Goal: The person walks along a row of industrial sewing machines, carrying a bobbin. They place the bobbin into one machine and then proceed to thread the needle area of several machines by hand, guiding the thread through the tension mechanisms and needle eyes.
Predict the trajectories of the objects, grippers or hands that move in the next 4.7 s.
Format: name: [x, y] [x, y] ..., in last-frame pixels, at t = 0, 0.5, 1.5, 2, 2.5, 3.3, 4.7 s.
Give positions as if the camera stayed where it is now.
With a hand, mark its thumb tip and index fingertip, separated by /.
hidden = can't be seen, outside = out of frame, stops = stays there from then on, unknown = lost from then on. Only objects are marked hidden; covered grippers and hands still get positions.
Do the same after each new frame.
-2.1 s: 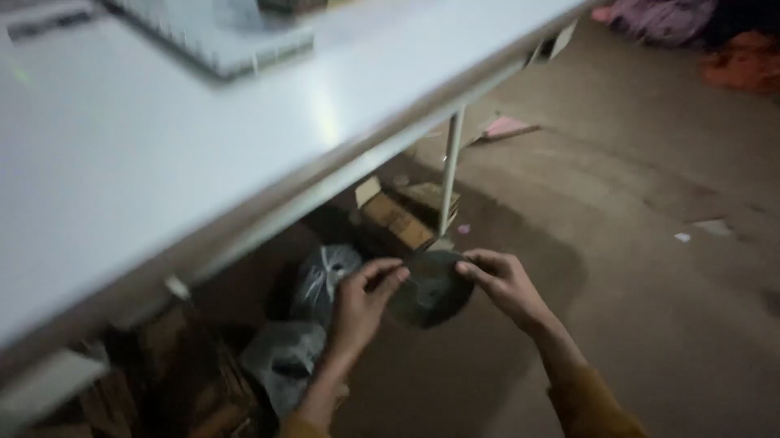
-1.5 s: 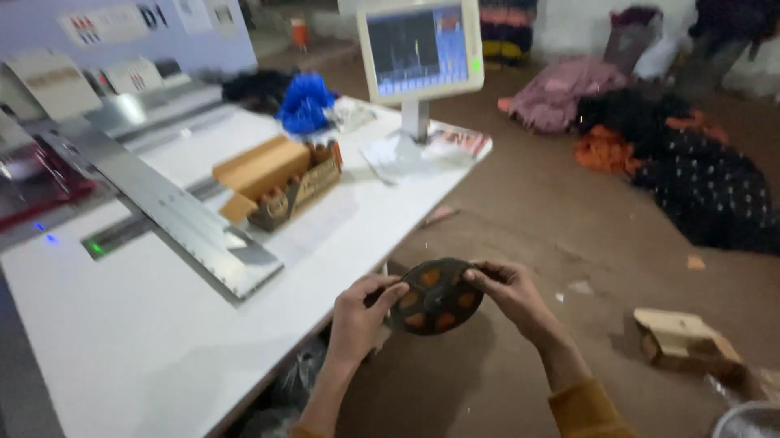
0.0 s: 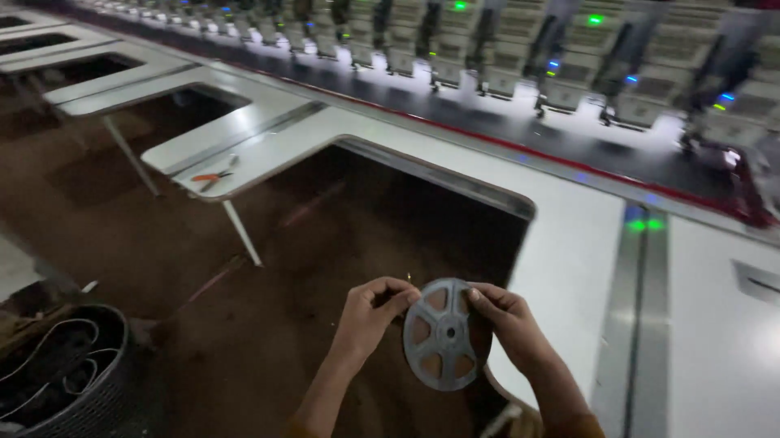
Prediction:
dark spoked reel of gold sequin tape: [446, 333] [298, 219] [88, 126] [63, 99] [0, 79] outside outside
left hand: [416, 290]/[419, 295] [264, 198]/[269, 200] [56, 126]/[63, 132] [39, 105]/[45, 110] outside outside outside
right hand: [470, 295]/[457, 289] [307, 189]/[302, 186] [102, 113]/[106, 119] [68, 86]/[71, 90] [5, 68]/[9, 72] outside outside

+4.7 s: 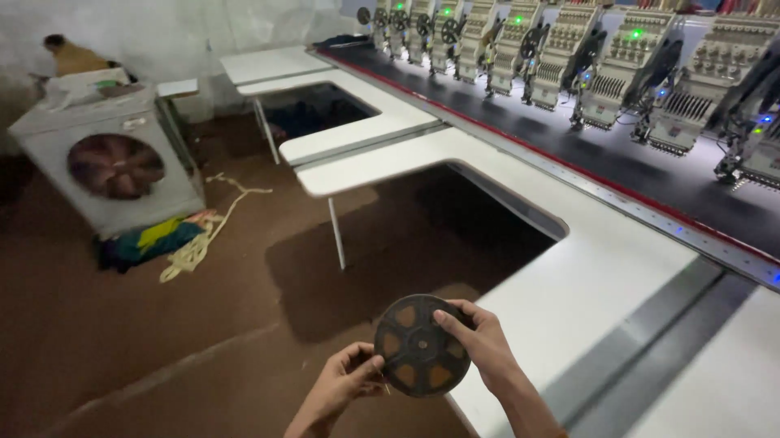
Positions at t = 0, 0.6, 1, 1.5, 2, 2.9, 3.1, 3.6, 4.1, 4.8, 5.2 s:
dark spoked reel of gold sequin tape: [423, 346] [338, 182] [307, 129] [273, 104] [292, 88] [365, 65] [379, 62] [422, 59] [459, 52] [490, 49] [490, 45]
left hand: [381, 357]/[381, 357] [300, 186]/[305, 189] [270, 138]/[276, 140] [252, 92]/[259, 96] [283, 77]/[287, 79] [353, 67]/[359, 69] [370, 61]/[371, 67] [411, 59]/[413, 61] [455, 36]/[460, 43] [484, 33]/[488, 36] [483, 28]/[488, 32]
right hand: [436, 314]/[434, 310] [341, 158]/[343, 159] [303, 109]/[306, 113] [269, 87]/[272, 90] [288, 71]/[291, 75] [360, 54]/[363, 58] [375, 52]/[377, 54] [421, 46]/[423, 49] [464, 34]/[469, 38] [491, 42]/[493, 44] [490, 40]/[490, 41]

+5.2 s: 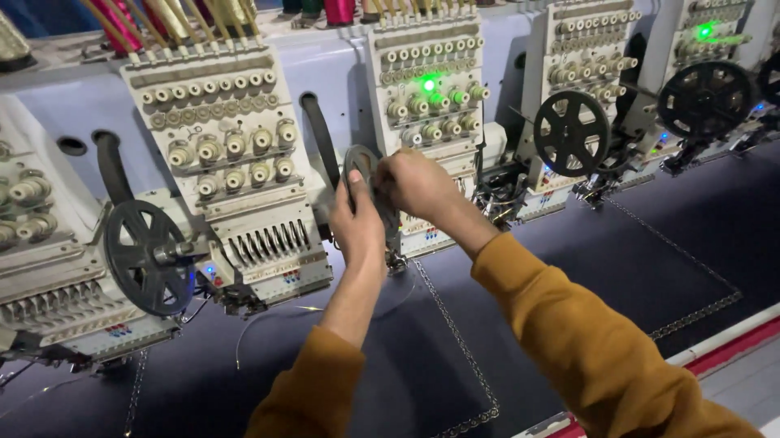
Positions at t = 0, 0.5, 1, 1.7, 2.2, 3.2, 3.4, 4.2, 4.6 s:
dark spoked reel of gold sequin tape: [369, 195] [384, 184] [402, 177] stops
thin gold sequin strand: [295, 309] [295, 309] [295, 309] [295, 309] [295, 309] [245, 339] [267, 319] [287, 308] [305, 309]
left hand: [356, 169]/[349, 166] [377, 186]/[367, 174] [396, 175]/[386, 167] [378, 225]/[370, 225] [385, 326]/[381, 319] [325, 294]/[331, 306] [320, 303]/[321, 304] [343, 274]/[352, 279] [297, 321]/[294, 320]
right hand: [382, 186]/[376, 187] [414, 197]/[398, 185] [411, 208]/[427, 210] [442, 238]/[452, 253] [422, 357]/[424, 356] [403, 302]/[404, 302] [401, 304]/[402, 303] [384, 317]/[383, 318] [383, 317]/[382, 319]

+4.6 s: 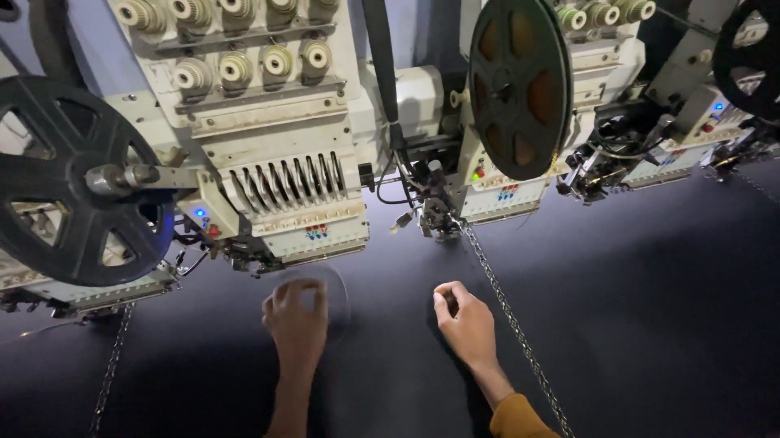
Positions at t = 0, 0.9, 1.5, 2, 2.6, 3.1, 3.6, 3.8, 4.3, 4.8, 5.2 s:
thin gold sequin strand: [331, 270] [363, 275] [363, 275] [363, 275] hidden hidden hidden hidden hidden hidden hidden
left hand: [322, 287]/[318, 284] [345, 326]/[342, 305] outside unknown
right hand: [436, 295]/[433, 296] [428, 329]/[425, 333] outside unknown

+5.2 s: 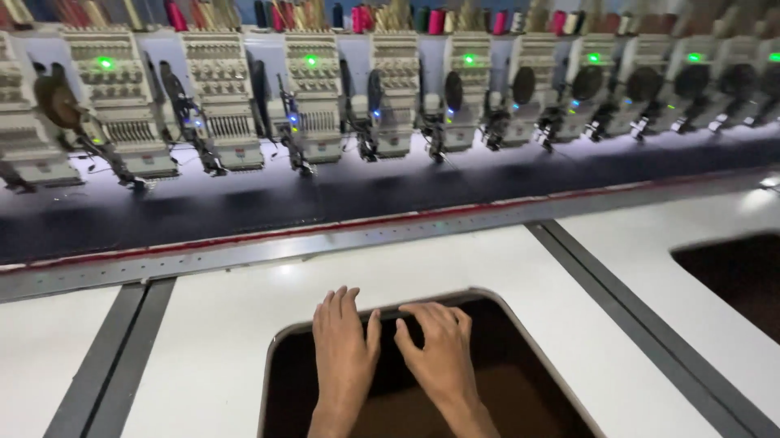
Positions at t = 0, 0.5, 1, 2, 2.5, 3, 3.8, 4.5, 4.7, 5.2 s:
left hand: [375, 312]/[357, 291] [352, 233]/[340, 222] [296, 187]/[291, 183] [281, 132]/[281, 132] [284, 161]/[280, 157] [278, 168]/[278, 169] [273, 174]/[271, 178] [309, 186]/[295, 179] [325, 189]/[313, 181] [327, 190]/[320, 183]
right hand: [398, 324]/[398, 312] [371, 233]/[370, 225] [314, 193]/[311, 189] [300, 165]/[298, 163] [301, 178]/[299, 177] [295, 181]/[296, 171] [285, 178]/[286, 170] [314, 188]/[314, 179] [328, 189]/[329, 181] [342, 188]/[345, 182]

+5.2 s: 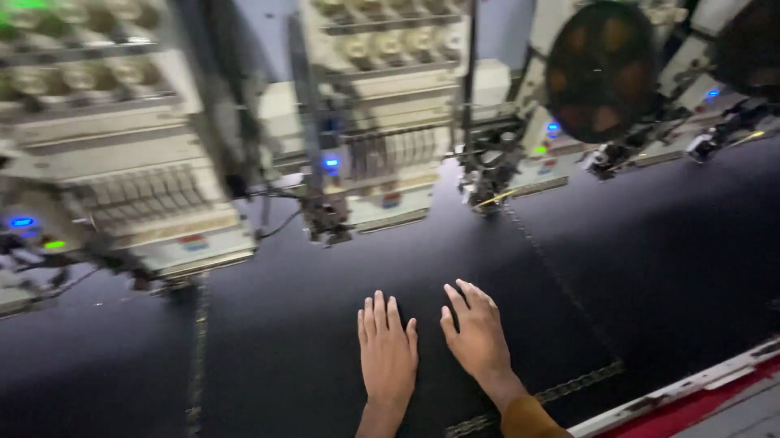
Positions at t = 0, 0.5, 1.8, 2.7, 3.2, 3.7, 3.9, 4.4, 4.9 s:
thin gold sequin strand: [494, 200] [494, 200] [472, 213] [434, 220] [447, 213] [449, 215] [442, 218] [434, 220] [455, 230]
left hand: [413, 321]/[392, 299] [485, 218]/[482, 213] [457, 218]/[455, 216] [415, 225]/[413, 223] [429, 228]/[414, 225] [431, 220]/[427, 221] [426, 222]/[421, 224] [410, 228]/[404, 229] [419, 275]/[409, 273]
right hand: [446, 310]/[447, 287] [528, 219]/[534, 207] [478, 255]/[481, 240] [448, 239]/[451, 217] [450, 242]/[456, 218] [454, 243]/[453, 216] [451, 241]/[448, 214] [451, 239]/[446, 218] [454, 299]/[448, 278]

